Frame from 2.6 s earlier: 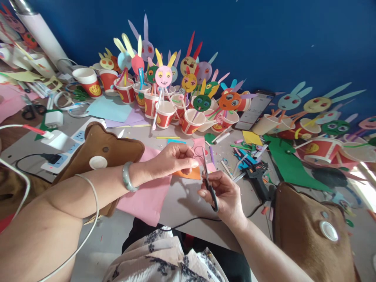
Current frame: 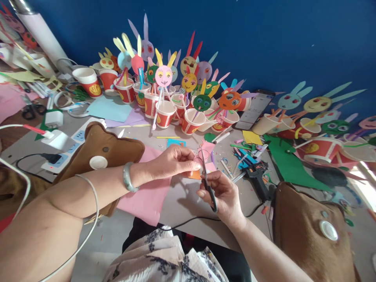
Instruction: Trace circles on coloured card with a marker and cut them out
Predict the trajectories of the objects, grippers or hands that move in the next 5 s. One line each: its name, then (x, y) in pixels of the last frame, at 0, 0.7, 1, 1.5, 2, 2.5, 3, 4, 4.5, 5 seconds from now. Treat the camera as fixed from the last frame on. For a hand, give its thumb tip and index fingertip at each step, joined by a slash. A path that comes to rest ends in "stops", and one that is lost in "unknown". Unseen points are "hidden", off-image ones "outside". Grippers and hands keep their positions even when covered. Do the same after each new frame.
small pink card with traced circles: (205, 152) (207, 154) (207, 154) (210, 155) (209, 156) (209, 157) (210, 158) (212, 162) (212, 167) (212, 168)
left hand: (208, 168)/(192, 170) (201, 168)/(189, 170) (201, 167)/(189, 169) (202, 166)/(189, 168) (201, 167)/(191, 171) (201, 168)/(190, 172) (200, 167)/(190, 171) (205, 166)/(193, 171) (204, 170)/(191, 173) (203, 169)/(189, 173)

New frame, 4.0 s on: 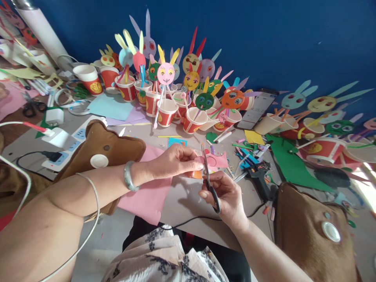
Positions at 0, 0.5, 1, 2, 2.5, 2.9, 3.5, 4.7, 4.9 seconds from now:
small pink card with traced circles: (215, 161) (215, 167) (215, 168) (213, 172) (213, 173) (212, 174) (211, 176) (206, 171) (205, 170)
left hand: (208, 166)/(195, 170) (207, 169)/(193, 173) (206, 169)/(191, 173) (202, 166)/(191, 169) (204, 167)/(192, 172) (203, 167)/(191, 171) (203, 166)/(190, 170) (199, 163)/(192, 166) (197, 164)/(191, 166)

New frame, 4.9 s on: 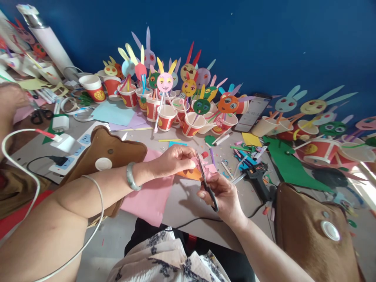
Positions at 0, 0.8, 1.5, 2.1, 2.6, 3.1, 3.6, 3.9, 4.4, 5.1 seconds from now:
black-handled scissors: (205, 181) (214, 174) (223, 175) (228, 172) (226, 173) (222, 174) (221, 174) (220, 174) (218, 176) (208, 181)
small pink card with traced circles: (203, 171) (201, 174) (209, 175) (209, 173) (209, 174) (205, 173) (204, 177) (203, 173) (201, 175) (203, 159)
cut-out pink circle: hidden (197, 164) (199, 169) (185, 142) hidden hidden hidden hidden hidden hidden
left hand: (196, 165)/(190, 167) (199, 168)/(189, 170) (203, 175)/(194, 176) (188, 144)/(182, 150) (172, 146)/(170, 152) (153, 159)/(156, 164) (187, 144)/(189, 150) (209, 188)/(201, 177) (209, 179)/(196, 177) (203, 164)/(197, 165)
right hand: (194, 193)/(206, 186) (205, 178)/(205, 166) (203, 182)/(212, 169) (209, 175)/(218, 168) (207, 175)/(217, 168) (203, 176)/(212, 169) (209, 178)/(211, 169) (205, 179)/(210, 170) (203, 179)/(208, 171) (197, 188)/(199, 174)

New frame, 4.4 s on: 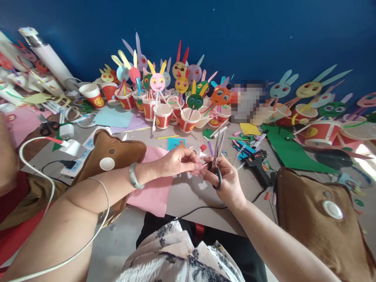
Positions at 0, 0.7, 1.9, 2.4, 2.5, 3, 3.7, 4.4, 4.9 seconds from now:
black-handled scissors: (215, 165) (205, 171) (205, 173) stops
small pink card with traced circles: (199, 166) (198, 150) (199, 154) (199, 154) (199, 154) (199, 154) (199, 154) stops
left hand: (206, 168)/(194, 168) (198, 155)/(193, 156) (199, 161)/(191, 161) (201, 161)/(190, 163) (200, 161)/(190, 162) (198, 161)/(190, 162) (197, 161)/(190, 161) stops
right hand: (200, 169)/(205, 162) (195, 178)/(197, 166) (196, 182)/(198, 172) stops

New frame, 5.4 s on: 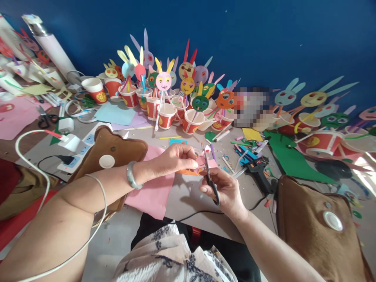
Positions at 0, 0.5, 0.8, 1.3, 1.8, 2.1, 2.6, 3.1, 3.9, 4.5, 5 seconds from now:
left hand: (201, 165)/(193, 165) (200, 158)/(195, 156) (199, 157)/(195, 156) (201, 160)/(194, 159) (200, 161)/(195, 161) (200, 161)/(195, 161) (200, 159)/(197, 162) (200, 158)/(197, 160) (207, 163)/(199, 164) (208, 162)/(196, 164) (208, 163)/(197, 165)

